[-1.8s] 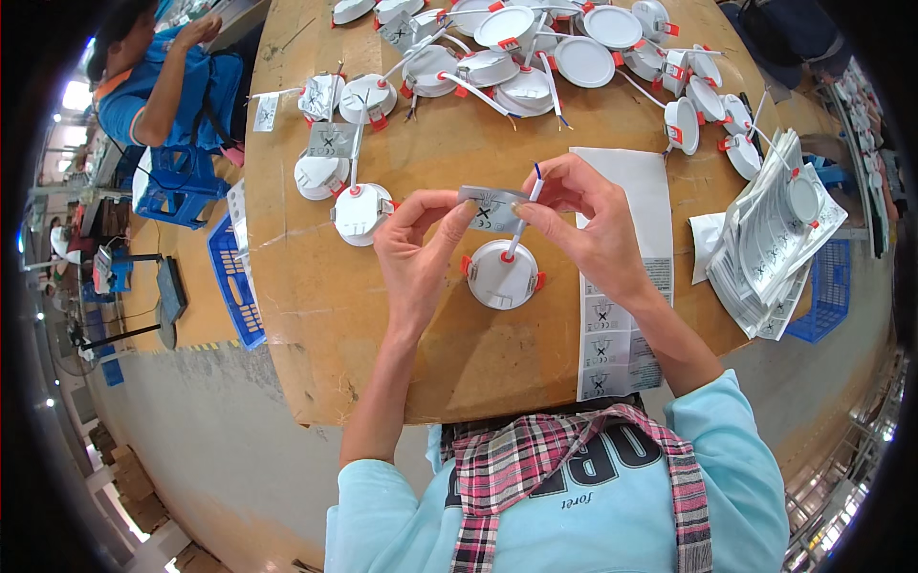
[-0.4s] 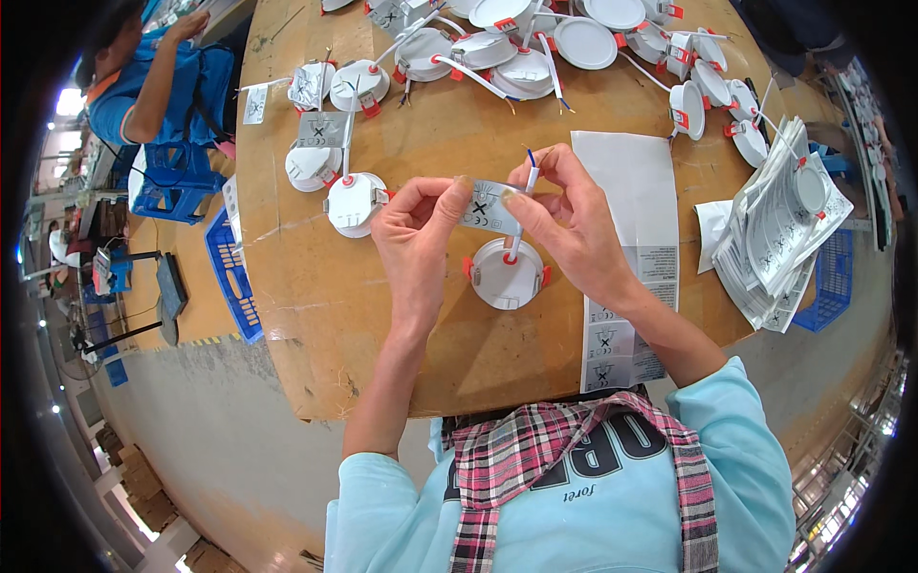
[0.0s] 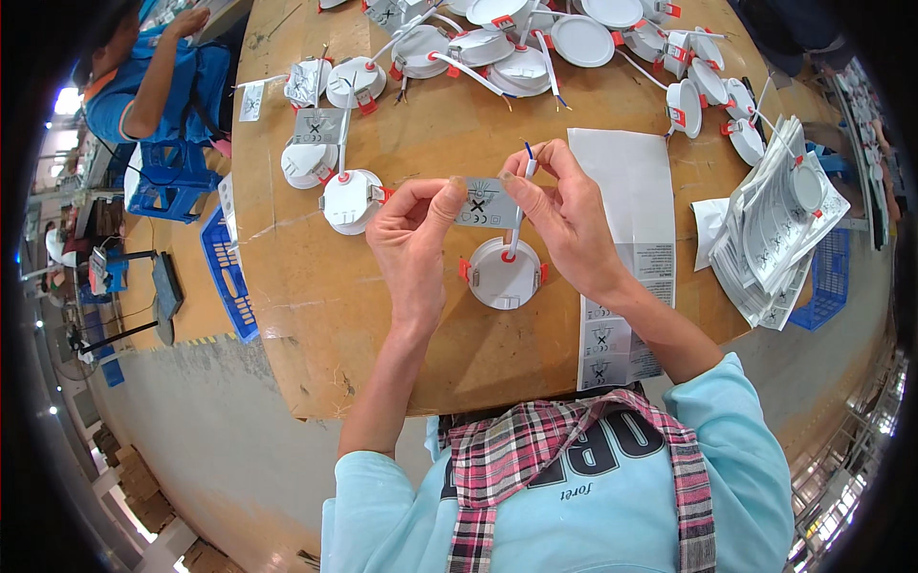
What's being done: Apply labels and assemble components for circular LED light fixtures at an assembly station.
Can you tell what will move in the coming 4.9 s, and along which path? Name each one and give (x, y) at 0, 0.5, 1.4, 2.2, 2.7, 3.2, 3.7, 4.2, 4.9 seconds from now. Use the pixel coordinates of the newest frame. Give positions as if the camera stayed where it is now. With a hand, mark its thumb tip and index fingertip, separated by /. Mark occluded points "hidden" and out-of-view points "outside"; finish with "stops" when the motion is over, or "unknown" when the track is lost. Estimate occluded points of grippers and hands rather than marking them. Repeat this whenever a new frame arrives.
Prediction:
round white LED light with cord: (503, 272) (510, 277) (517, 273) (522, 268) (506, 279) (504, 279) (484, 280) (482, 274) (493, 233)
silver printed label: (486, 203) (490, 203) (494, 206) (491, 200) (489, 191) (489, 190) (480, 184) (486, 183) (495, 147)
left hand: (454, 186)/(458, 189) (462, 185)/(466, 188) (463, 186)/(470, 188) (448, 183)/(461, 192) (467, 178)/(477, 173) (468, 182)/(474, 179) (454, 174)/(467, 171) (454, 171)/(466, 165) (496, 217)/(458, 176)
right hand: (511, 180)/(523, 178) (512, 182)/(528, 182) (515, 188)/(528, 174) (511, 192)/(517, 199) (513, 184)/(507, 188) (517, 180)/(512, 197) (514, 184)/(508, 195) (508, 187)/(505, 191) (514, 173)/(511, 181)

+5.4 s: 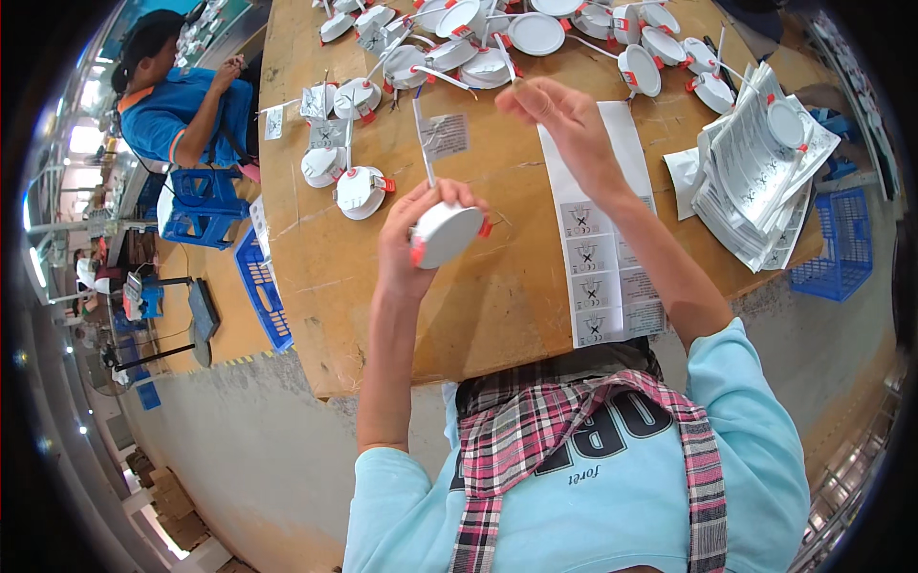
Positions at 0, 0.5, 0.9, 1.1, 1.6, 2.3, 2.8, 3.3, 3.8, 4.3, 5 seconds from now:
round white LED light with cord: (446, 235) (458, 251) (396, 163) (393, 141) (382, 150) stops
silver printed label: (445, 136) (481, 157) (398, 94) (400, 78) stops
round white LED light with cord: (450, 54) (450, 54) (450, 54) (450, 54) (471, 92) (506, 166) (478, 203) (496, 224) (470, 224) (473, 227) (447, 218)
round white LED light with cord: (488, 67) (488, 67) (488, 67) (488, 67) (488, 67) (488, 67) (488, 67) (488, 67) (502, 69) (524, 48) (524, 48)
round white LED light with cord: hidden hidden hidden hidden hidden (439, 95) (439, 95) (439, 95) (439, 95) (439, 64) (467, 42)
left hand: (436, 188)/(452, 203) (450, 198)/(466, 226) (399, 138)/(392, 129) (400, 121)/(386, 100) (504, 63)/(510, 56) (444, 59)/(449, 70) (499, 213)/(463, 155) (508, 237)/(493, 194) (480, 238)/(464, 196) (485, 237)/(462, 193) (559, 221)/(529, 186)
right hand: (513, 97)/(497, 111) (499, 144)/(488, 140) (548, 66)/(531, 70) (592, 42)/(573, 43) (592, 40)/(576, 42) (519, 118)/(491, 124) (470, 169)/(471, 174) (496, 112)/(485, 147) (504, 73)/(473, 97) (468, 100)/(456, 89) (585, 160)/(581, 152)

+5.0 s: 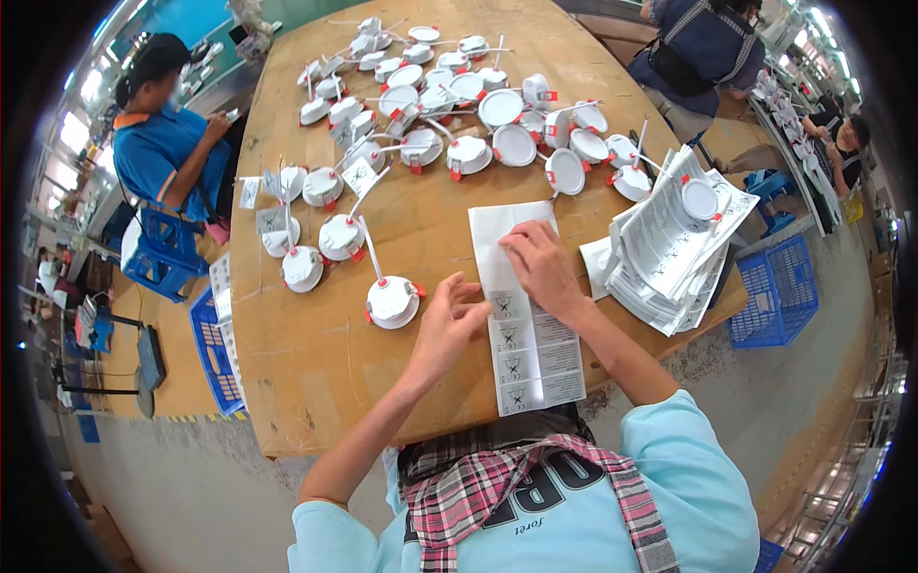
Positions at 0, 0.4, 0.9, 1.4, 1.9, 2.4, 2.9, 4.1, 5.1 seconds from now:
white backing sheet of labels: (526, 308) (520, 300) (506, 301) (507, 289) (508, 287) (513, 290) (504, 294) (535, 302) (535, 302)
silver printed label: (522, 302) (522, 302) (522, 302) (505, 281) (503, 279) (506, 282) (516, 278) (456, 278) (381, 283)
left hand: (486, 303)/(463, 274) (473, 260)/(479, 272) (459, 265)/(458, 264) (467, 260)/(464, 249) (472, 257)/(471, 247) (475, 259)/(473, 249) (472, 254)/(463, 237) (452, 285)/(438, 267) (380, 283)/(385, 272)
right hand: (512, 250)/(508, 244) (508, 250)/(507, 243) (486, 288)/(490, 278) (487, 277)/(492, 265) (495, 275)/(501, 265) (499, 277)/(501, 263) (529, 279)/(533, 269) (487, 259)/(492, 249) (408, 262)/(409, 250)

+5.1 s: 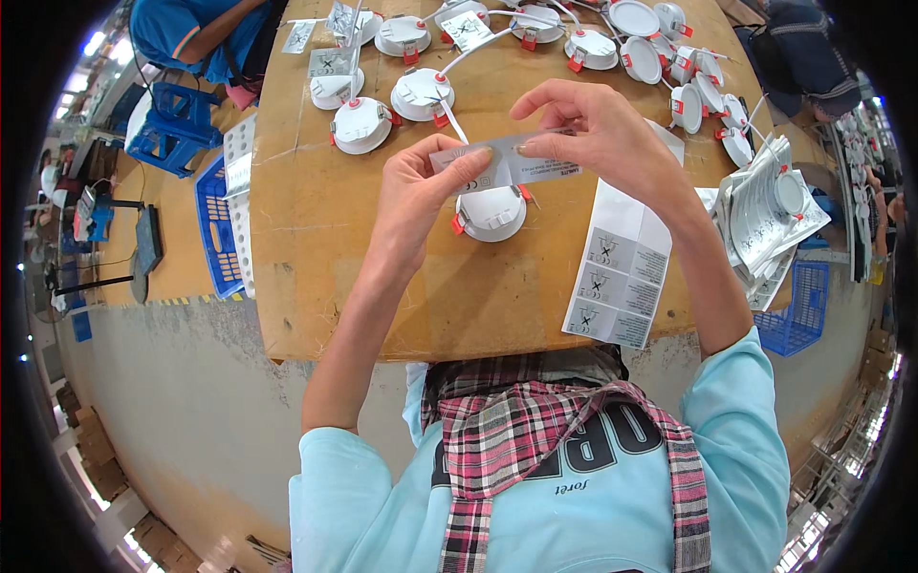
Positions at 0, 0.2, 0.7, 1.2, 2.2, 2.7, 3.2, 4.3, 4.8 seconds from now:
round white LED light with cord: (491, 209) (496, 206) (525, 220) stops
silver printed label: (505, 162) (514, 133) (546, 151) (557, 162) (531, 143) (539, 151) (537, 150) stops
left hand: (485, 162)/(483, 151) (486, 179)/(448, 154) (512, 215)/(470, 146) (518, 135)/(512, 139) (515, 128)/(505, 116) (518, 140)/(511, 140) (513, 131)/(508, 135) (523, 137)/(514, 138) (522, 136)/(512, 133)
right hand: (532, 145)/(531, 132) (540, 134)/(530, 113) (579, 146)/(565, 115) (571, 158)/(563, 130) (561, 144)/(550, 122) (561, 151)/(549, 125) (561, 142)/(550, 121) (562, 140)/(554, 118) (560, 141)/(556, 115)

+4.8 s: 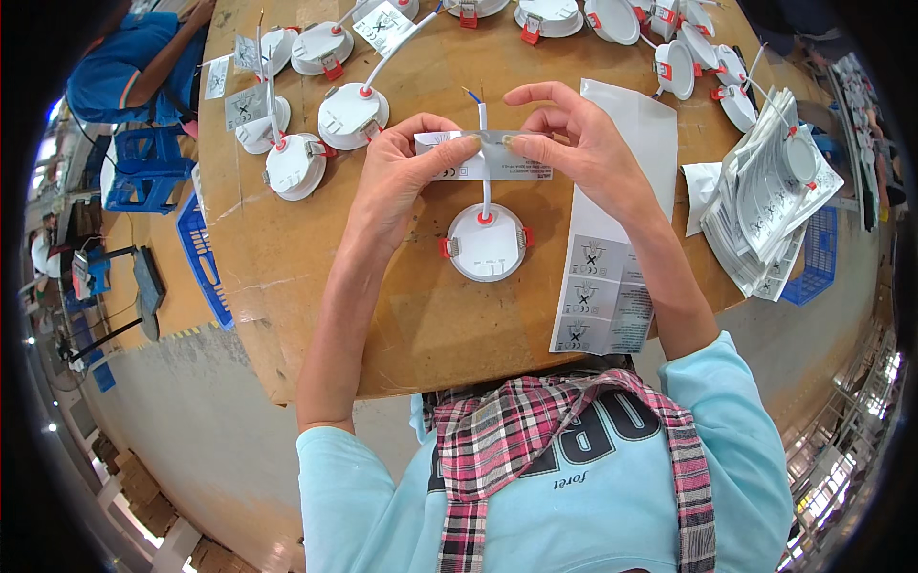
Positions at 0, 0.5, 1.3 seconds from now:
right hand: (516, 142)/(509, 106) (515, 134)/(505, 110) (516, 145)/(506, 130)

